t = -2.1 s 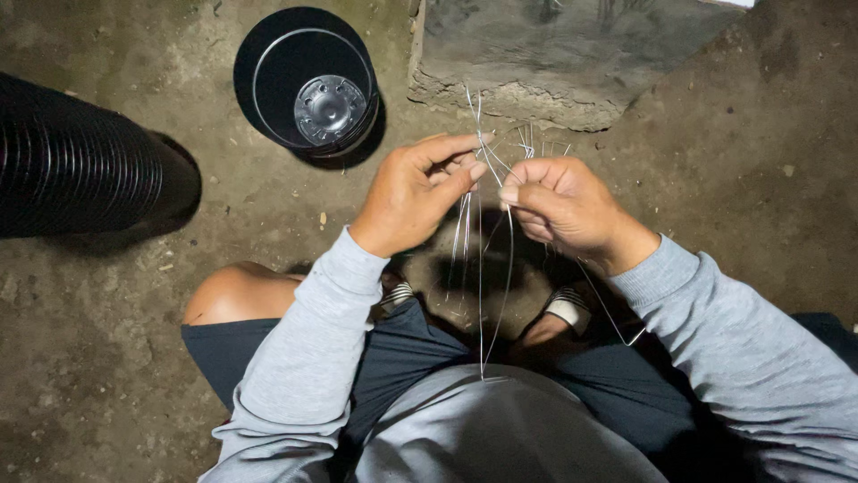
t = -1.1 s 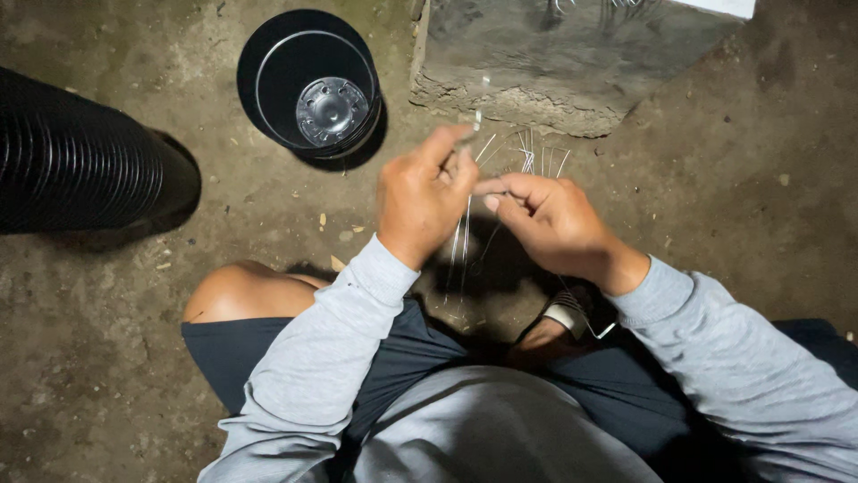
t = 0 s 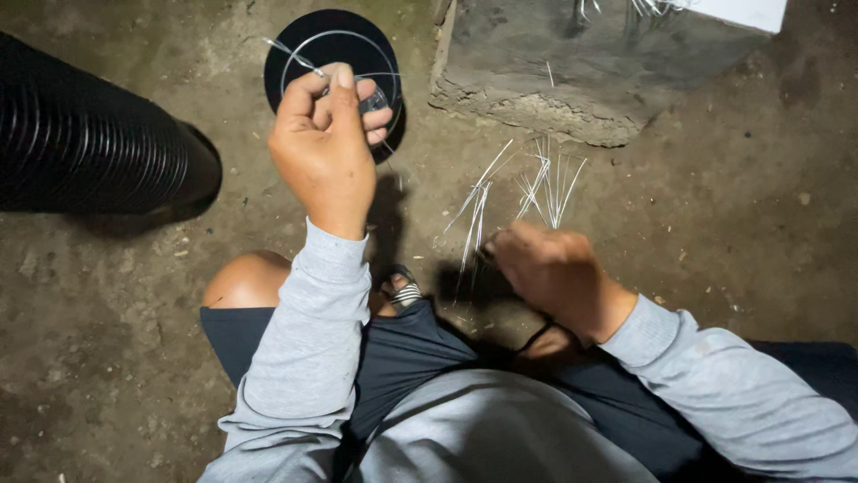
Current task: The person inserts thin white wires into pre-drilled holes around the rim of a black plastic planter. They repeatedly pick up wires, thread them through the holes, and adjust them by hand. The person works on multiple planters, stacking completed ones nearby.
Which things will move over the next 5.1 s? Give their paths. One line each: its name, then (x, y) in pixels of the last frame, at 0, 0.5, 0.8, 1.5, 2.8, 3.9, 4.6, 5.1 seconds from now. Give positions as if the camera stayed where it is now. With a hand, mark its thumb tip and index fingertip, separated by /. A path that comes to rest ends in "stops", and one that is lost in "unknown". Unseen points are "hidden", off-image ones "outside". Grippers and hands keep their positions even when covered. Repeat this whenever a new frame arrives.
black plastic planter: (332, 74) (332, 74) (332, 74) (331, 84) (317, 57) (504, 204) (501, 212) (478, 187)
twisted white wire hanger: (351, 83) (351, 87) (402, 144) (579, 3) outside (537, 37) (498, 60) (474, 63)
left hand: (342, 74)/(346, 76) (349, 84)/(351, 83) (301, 78)/(330, 75) (390, 120)/(384, 119) (345, 96)/(345, 91) (485, 181)/(488, 179) (489, 186)/(495, 176) (506, 193)/(507, 182)
right hand: (490, 249)/(507, 251) (502, 256)/(500, 238) (536, 206)/(529, 195) (557, 175)/(548, 164) (559, 165)/(550, 152) (522, 178)/(521, 162) (523, 181)/(519, 167) (512, 191)/(513, 179)

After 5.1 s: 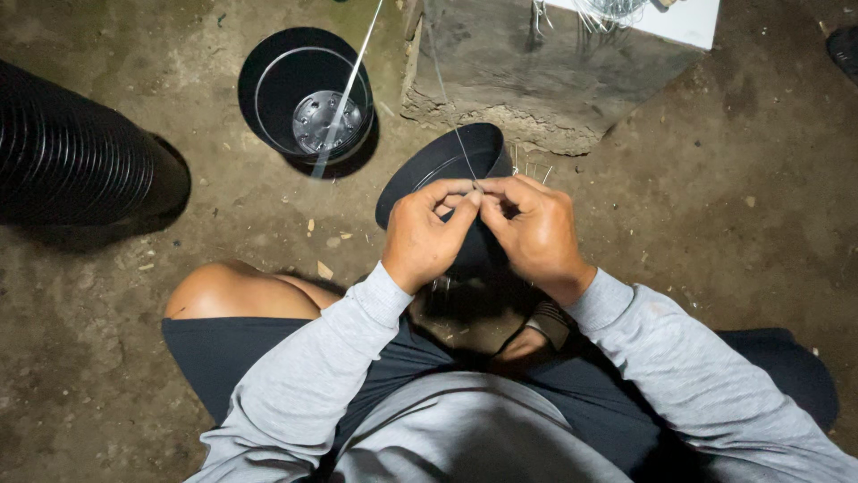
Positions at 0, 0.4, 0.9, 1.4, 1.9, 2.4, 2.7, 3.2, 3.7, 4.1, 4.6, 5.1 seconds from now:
black plastic planter: (449, 195) (456, 225) (456, 238) (455, 201) (466, 232) (466, 234) (450, 213) (458, 228) (455, 264) (457, 256) (479, 229) (509, 276)
twisted white wire hanger: (440, 74) (420, 97) (446, 74) (457, 103) (472, 150) (466, 152) (469, 149) (471, 155) (430, 99) (428, 121) (393, 112) (461, 111)
left hand: (474, 200)/(476, 189) (468, 199)/(467, 193) (477, 211)/(477, 203) (473, 231)/(472, 228) (478, 221)/(475, 211) (470, 211)/(474, 208) (475, 206)/(474, 208) (481, 217)/(479, 212) (480, 220)/(478, 214) (488, 231)/(487, 220) (415, 173)/(382, 127) (417, 246)/(426, 248)
right hand: (480, 197)/(481, 185) (481, 213)/(481, 205) (483, 226)/(490, 217) (484, 231)/(492, 224) (493, 231)/(492, 208) (485, 227)/(490, 219) (495, 222)/(491, 222) (477, 229)/(495, 221) (487, 250)/(489, 236) (492, 257)/(493, 250) (529, 233)/(535, 228) (598, 211)/(596, 213)

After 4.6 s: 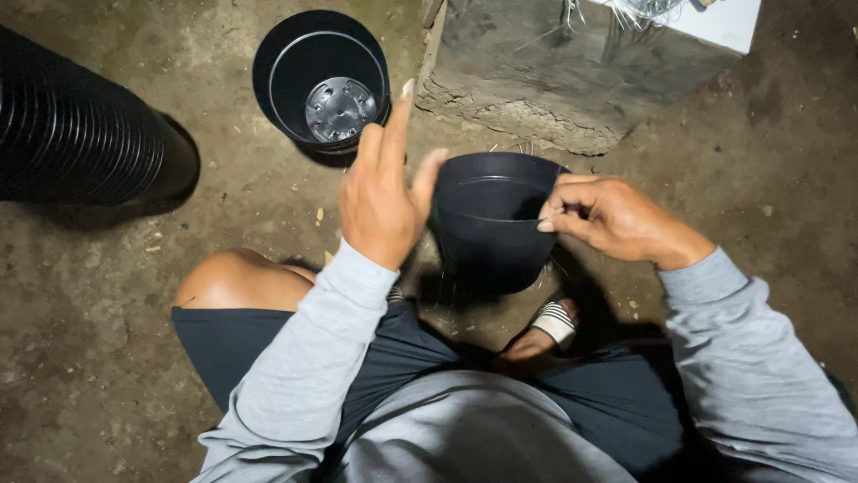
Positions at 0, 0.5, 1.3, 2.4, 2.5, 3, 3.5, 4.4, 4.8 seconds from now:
black plastic planter: (493, 221) (524, 271) (459, 189) (487, 229) (487, 226) (490, 225) (488, 235) (477, 233) (477, 231)
twisted white wire hanger: (413, 97) (485, 99) (444, 87) (471, 95) (471, 96) (475, 94) (464, 122) (439, 122) (440, 120)
left hand: (435, 160)/(403, 111) (436, 235)/(444, 238) (476, 201)/(480, 202) (474, 207)/(479, 191) (470, 208)/(477, 192) (466, 205)/(480, 193) (468, 201)/(485, 189) (475, 205)/(487, 196) (474, 206)/(486, 197)
right hand: (545, 228)/(551, 223) (617, 209)/(614, 211) (484, 222)/(479, 231) (521, 195)/(523, 194) (522, 194)/(524, 191) (525, 189)/(529, 190) (512, 205)/(514, 202) (500, 212)/(504, 206) (500, 211)/(506, 206)

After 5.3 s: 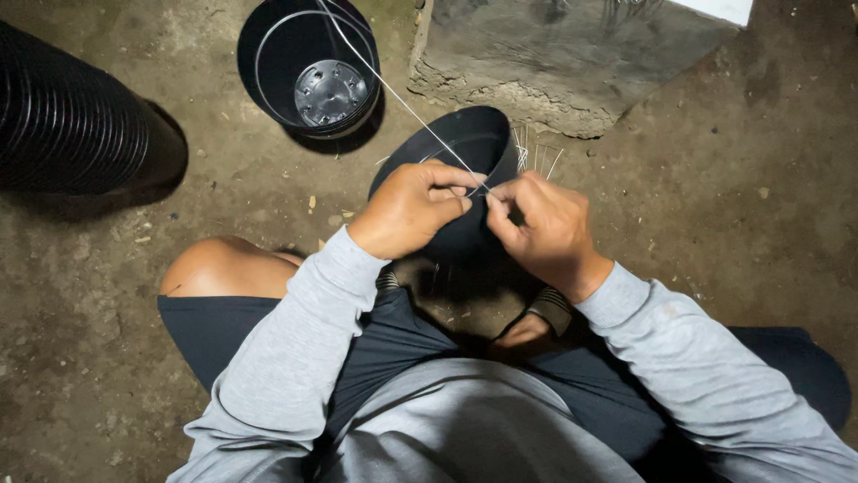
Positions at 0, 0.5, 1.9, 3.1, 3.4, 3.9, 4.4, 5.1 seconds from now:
black plastic planter: (453, 185) (471, 216) (468, 200) (461, 224) (449, 207) (463, 217) (452, 199) (401, 188)
twisted white wire hanger: (395, 94) (427, 106) (453, 86) (462, 92) (484, 85) (474, 82) (393, 106) (430, 138)
left hand: (468, 204)/(481, 186) (477, 190)/(481, 186) (486, 192)/(478, 186) (484, 201)/(484, 197) (500, 213)/(500, 208) (491, 205)/(488, 201) (412, 106)/(373, 73) (428, 120)/(441, 105)
right hand: (489, 197)/(502, 199) (477, 207)/(494, 212) (491, 212)/(495, 191) (489, 214)/(499, 212) (493, 213)/(503, 209) (495, 233)/(495, 225) (469, 258)/(475, 256) (487, 230)/(486, 213)

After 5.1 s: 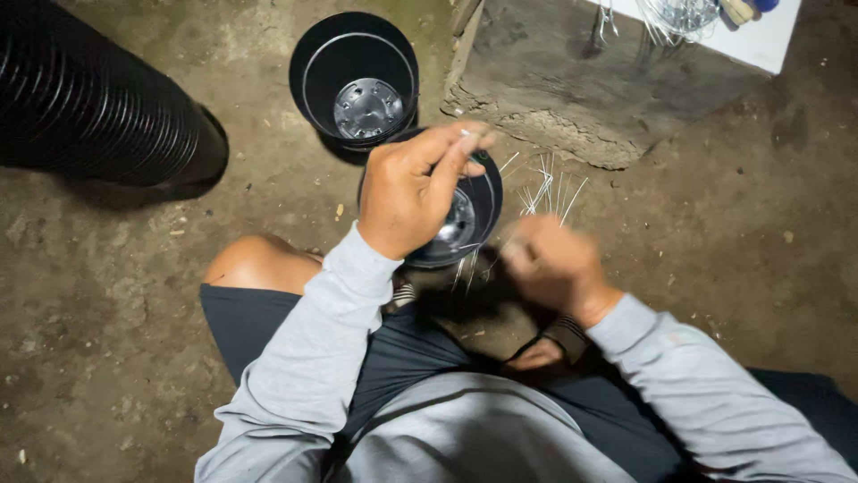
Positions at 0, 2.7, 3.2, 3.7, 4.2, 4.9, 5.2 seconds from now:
bunch of bent white wires: hidden (582, 202) (582, 202) (553, 215) (561, 209) (566, 168) (549, 174)
hooked white wire: hidden (509, 218) (509, 218) (509, 218) (509, 218) (509, 218) (492, 212)
left hand: (467, 138)/(479, 124) (203, 77)/(234, 59) (394, 109)/(381, 87) (426, 118)/(407, 85) (436, 124)/(418, 86) (473, 194)/(461, 188) (507, 188)/(498, 181)
right hand: (510, 246)/(510, 229) (846, 324)/outside (827, 213)/(786, 182) (562, 252)/(556, 245) (578, 237)/(578, 233) (640, 202)/(655, 199) (648, 224)/(654, 223)

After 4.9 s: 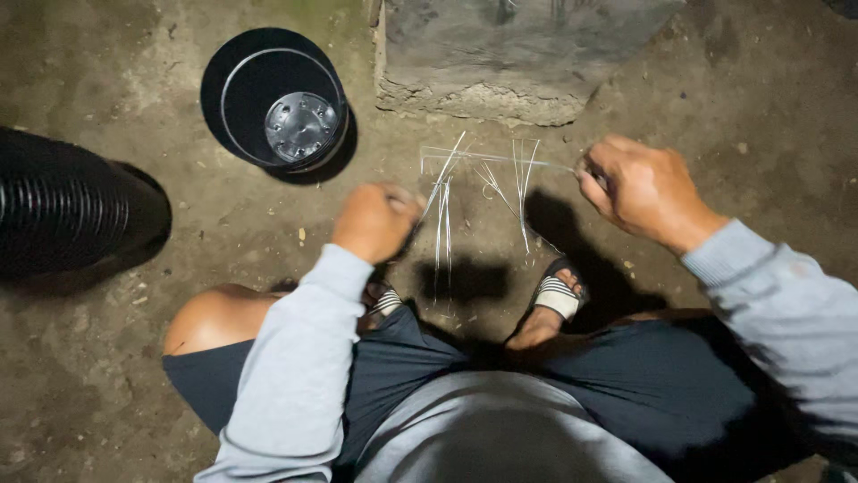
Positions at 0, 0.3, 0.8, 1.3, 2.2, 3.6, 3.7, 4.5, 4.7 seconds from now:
bunch of bent white wires: (503, 158) (485, 170) (501, 171) (489, 134) (497, 121) (491, 262) (492, 263) (496, 216) (479, 208)
hooked white wire: (444, 225) (438, 223) (443, 216) (399, 177) (366, 155) (519, 180) (520, 180) (517, 163) (501, 172)
left hand: (418, 206)/(407, 201) (452, 191)/(442, 184) (441, 182)/(448, 171) (399, 172)/(399, 177) (366, 173)/(366, 168) (495, 219)/(499, 215) (497, 219)/(499, 221) (493, 197)/(493, 176) (490, 178)/(488, 159)
right hand: (580, 178)/(593, 172) (589, 202)/(594, 199) (581, 200)/(575, 200) (580, 184)/(573, 191) (568, 183)/(567, 193) (521, 185)/(509, 187) (521, 185)/(509, 187) (511, 183)/(507, 180) (492, 196)/(497, 191)

